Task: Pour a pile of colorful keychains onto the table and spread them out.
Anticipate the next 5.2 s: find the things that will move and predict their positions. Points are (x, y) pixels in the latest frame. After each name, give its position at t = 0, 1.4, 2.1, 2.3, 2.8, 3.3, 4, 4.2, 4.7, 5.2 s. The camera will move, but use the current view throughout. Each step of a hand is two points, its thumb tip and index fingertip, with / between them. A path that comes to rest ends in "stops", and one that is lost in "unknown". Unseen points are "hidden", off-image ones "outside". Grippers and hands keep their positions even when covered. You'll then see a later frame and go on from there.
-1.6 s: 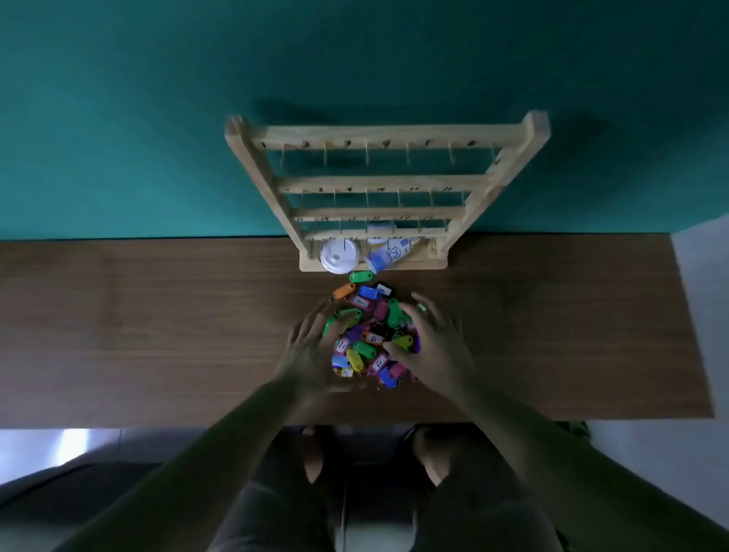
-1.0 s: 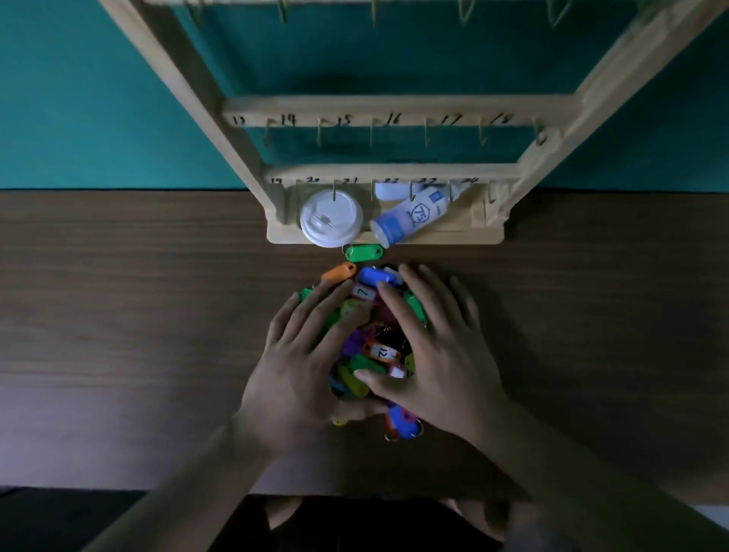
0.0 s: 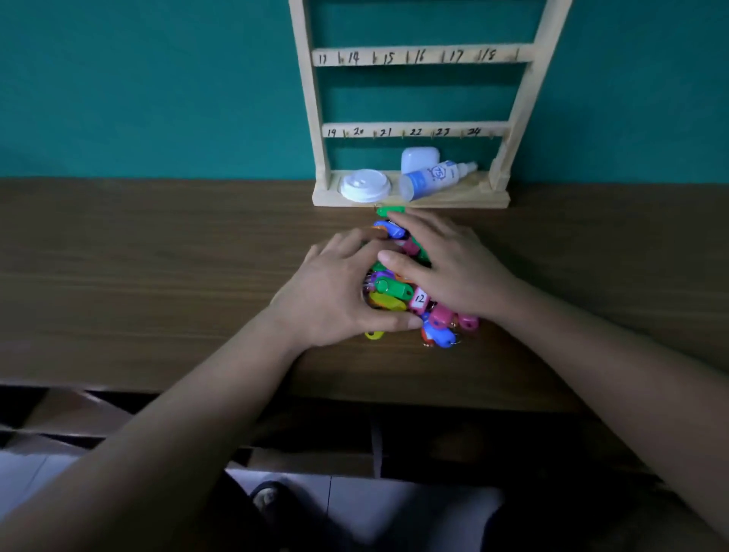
yellow key tag 14: (413, 286) (413, 286) (413, 286) (413, 286) (385, 290) (400, 250) (425, 255) stops
purple key tag 21: hidden hidden (408, 289) (408, 289) (408, 289) (408, 289) (419, 286) (417, 288) (425, 285) (422, 282)
pink key tag 18: (465, 322) (465, 322) (465, 322) (465, 322) (465, 322) (465, 322) (465, 322) (465, 322) (465, 322) (415, 313)
blue key tag 7: (391, 229) hidden hidden (323, 240) stops
left hand: (417, 325)/(404, 249) (392, 289)/(374, 227) (362, 264)/(369, 235) (387, 295)/(405, 273) (382, 292)/(385, 281) (393, 260)/(395, 246) (412, 282)/(416, 270) (410, 286)/(413, 275) (407, 300)/(413, 278) (408, 316)/(409, 300)
right hand: (385, 250)/(387, 211) (373, 252)/(361, 246) (407, 272)/(391, 250) (422, 299)/(405, 275) (404, 295)/(397, 282) (426, 255)/(421, 252) (438, 268)/(430, 253) (425, 294)/(425, 276) (444, 289)/(430, 278) (419, 327)/(433, 313)

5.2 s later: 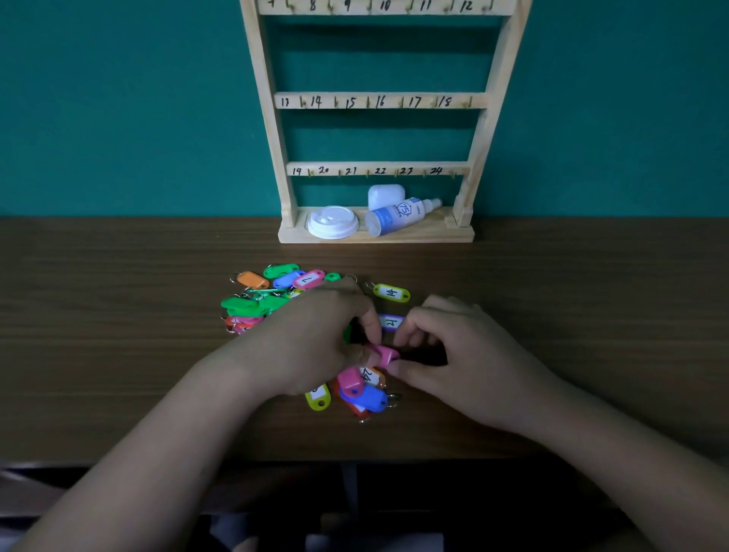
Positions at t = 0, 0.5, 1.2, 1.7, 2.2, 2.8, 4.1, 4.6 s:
pink key tag 18: (383, 356) (385, 341) stops
blue key tag 23: (364, 396) (364, 396) (362, 384) (388, 333) (403, 300) (384, 305) stops
pink key tag 24: (350, 381) (350, 381) (345, 373) (358, 324) (372, 309) (374, 331) stops
green key tag 20: (343, 336) (343, 336) (343, 336) (343, 336) (343, 336) (338, 332) (379, 311) (377, 305)
left hand: (377, 357)/(377, 339) (345, 343)/(361, 321) (339, 389)/(359, 366) (347, 318)/(355, 320) (367, 295)/(371, 298) (349, 349)/(339, 319) (335, 299)/(344, 271) (318, 277)/(319, 244)
right hand: (389, 369)/(403, 352) (411, 354)/(396, 347) (375, 396)/(381, 386) (408, 335)/(405, 340) (414, 297)/(408, 289) (399, 308)/(385, 300) (395, 302)/(388, 299) (371, 297)/(352, 278)

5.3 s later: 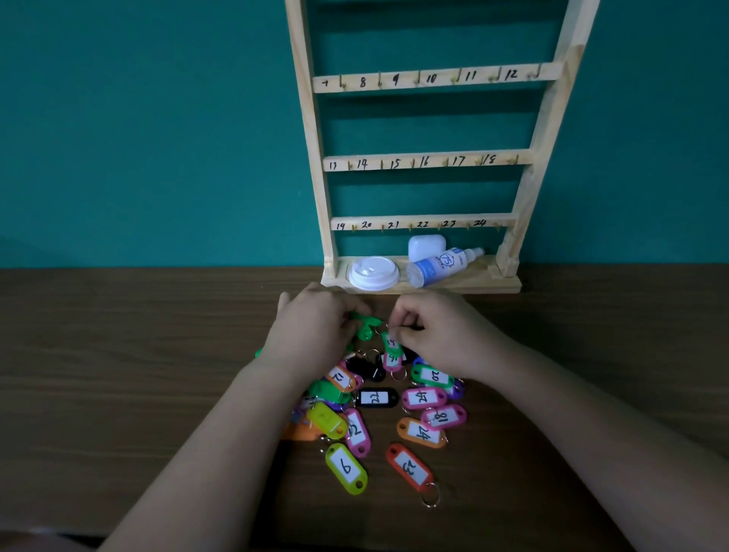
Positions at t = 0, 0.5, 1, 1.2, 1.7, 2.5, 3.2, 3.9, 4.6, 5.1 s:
green key tag 19: (392, 346) (396, 346) (396, 337) (407, 339) (408, 332) stops
pink key tag 16: (392, 363) (392, 363) (392, 363) (392, 363) (392, 363) (397, 355) (398, 336) stops
black key tag 9: hidden hidden hidden hidden (403, 358) (403, 358) (403, 358) (395, 358) (383, 339) (394, 347)
left hand: (356, 316)/(370, 305) (348, 306)/(358, 296) (363, 343)/(369, 327) (364, 342)/(363, 330) (370, 341)/(370, 330) (399, 374)/(384, 349) (393, 362)/(383, 347) (355, 369)/(352, 347) (373, 343)/(378, 326) (368, 376)/(369, 359)
right hand: (393, 332)/(391, 334) (396, 327)/(394, 331) (391, 343)/(394, 333) (395, 335)/(397, 329) (401, 309)/(398, 306) (395, 364)/(397, 342) (402, 328)/(411, 326) (366, 362)/(368, 342) (400, 323)/(398, 320) (405, 344)/(400, 343)

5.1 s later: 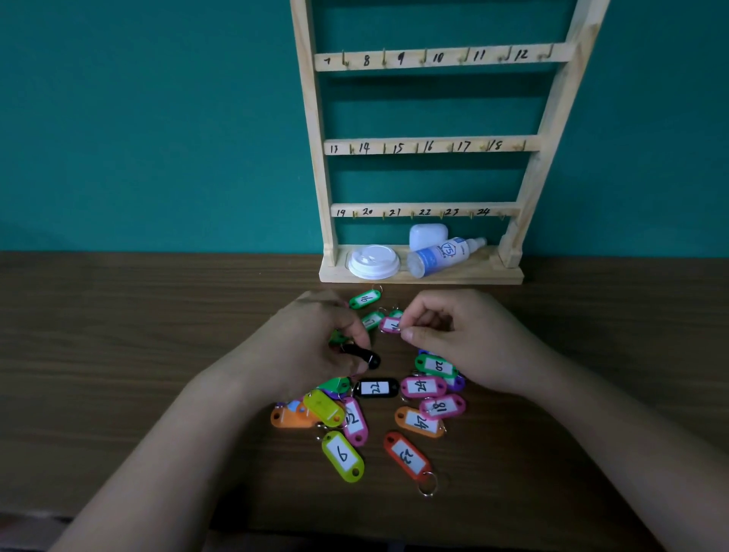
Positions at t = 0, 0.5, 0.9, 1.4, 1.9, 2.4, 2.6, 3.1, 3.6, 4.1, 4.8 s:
black key tag 1: (360, 354) (379, 344) (403, 305) (402, 316) (396, 340) (476, 300) (474, 300) hidden hidden hidden (471, 304)
green key tag 17: hidden hidden hidden hidden hidden hidden hidden (321, 303) (321, 303) (321, 302) (301, 295)
left hand: (366, 364)/(368, 348) (374, 348)/(366, 341) (389, 314)/(389, 308) (390, 316)/(382, 308) (402, 317)/(393, 314) (399, 332)/(391, 332) (386, 333)/(383, 331) (299, 303)/(312, 299) (309, 296)/(305, 293) (325, 305)/(315, 295) (287, 290)/(301, 289)
right hand: (405, 333)/(399, 332) (411, 310)/(402, 307) (407, 313)/(402, 304) (424, 328)/(406, 308) (406, 340)/(402, 329) (480, 299)/(485, 293) (479, 300)/(486, 293) (437, 316)/(430, 311) (410, 329)/(407, 331) (381, 313)/(376, 303) (331, 301)/(331, 303)

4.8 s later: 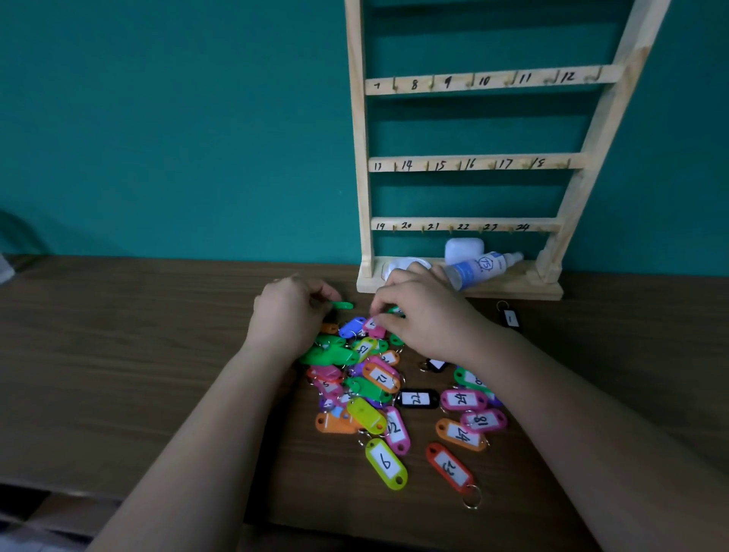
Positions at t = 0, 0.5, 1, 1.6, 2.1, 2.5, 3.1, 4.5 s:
black numbered key tag: hidden hidden hidden (371, 315) (371, 315) (370, 315) (368, 309) (507, 319)
pink key tag 11: (372, 323) (371, 319) (377, 307) hidden hidden hidden hidden (388, 303)
blue key tag 7: (352, 328) (352, 328) (354, 320) (340, 317) hidden hidden hidden hidden
left hand: (326, 299)/(340, 299) (318, 309)/(332, 303) (354, 324)/(352, 318) (326, 315)/(337, 314) (361, 304)/(359, 297) (367, 303)/(359, 303) (370, 285)/(367, 287) (337, 319)/(346, 314)
right hand: (370, 311)/(370, 313) (391, 305)/(365, 302) (393, 305)/(368, 298) (383, 322)/(375, 315) (385, 328)/(381, 315) (390, 327)/(382, 319) (374, 301)/(377, 286) (510, 305)/(516, 303)

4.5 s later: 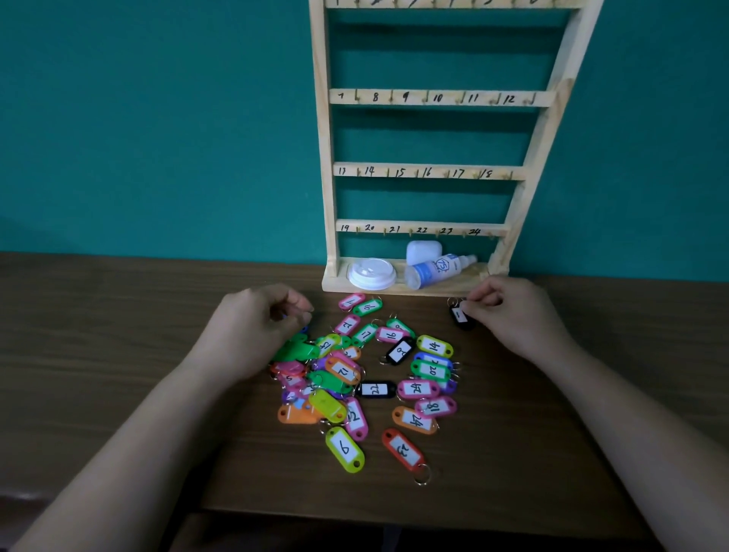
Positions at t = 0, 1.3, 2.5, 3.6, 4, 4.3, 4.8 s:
blue key tag 7: hidden (292, 324) (311, 317) stops
yellow key tag 13: (327, 344) (327, 344) (327, 344) (325, 343) (323, 341) (324, 316) (328, 313)
green key tag: hidden (302, 349) (302, 349) (300, 348) (293, 341) (304, 325) (308, 330)
left hand: (302, 316)/(311, 311) (274, 340)/(273, 334) (267, 326)/(272, 320) (285, 336)/(290, 325) (298, 349)/(292, 338) (300, 324)/(296, 323) (303, 321)/(302, 316)
right hand: (463, 303)/(468, 301) (324, 333)/(308, 329) (323, 316)/(309, 316) (329, 343)/(328, 331) (325, 342)/(333, 331) (333, 318)/(341, 314) (336, 304)/(344, 302)

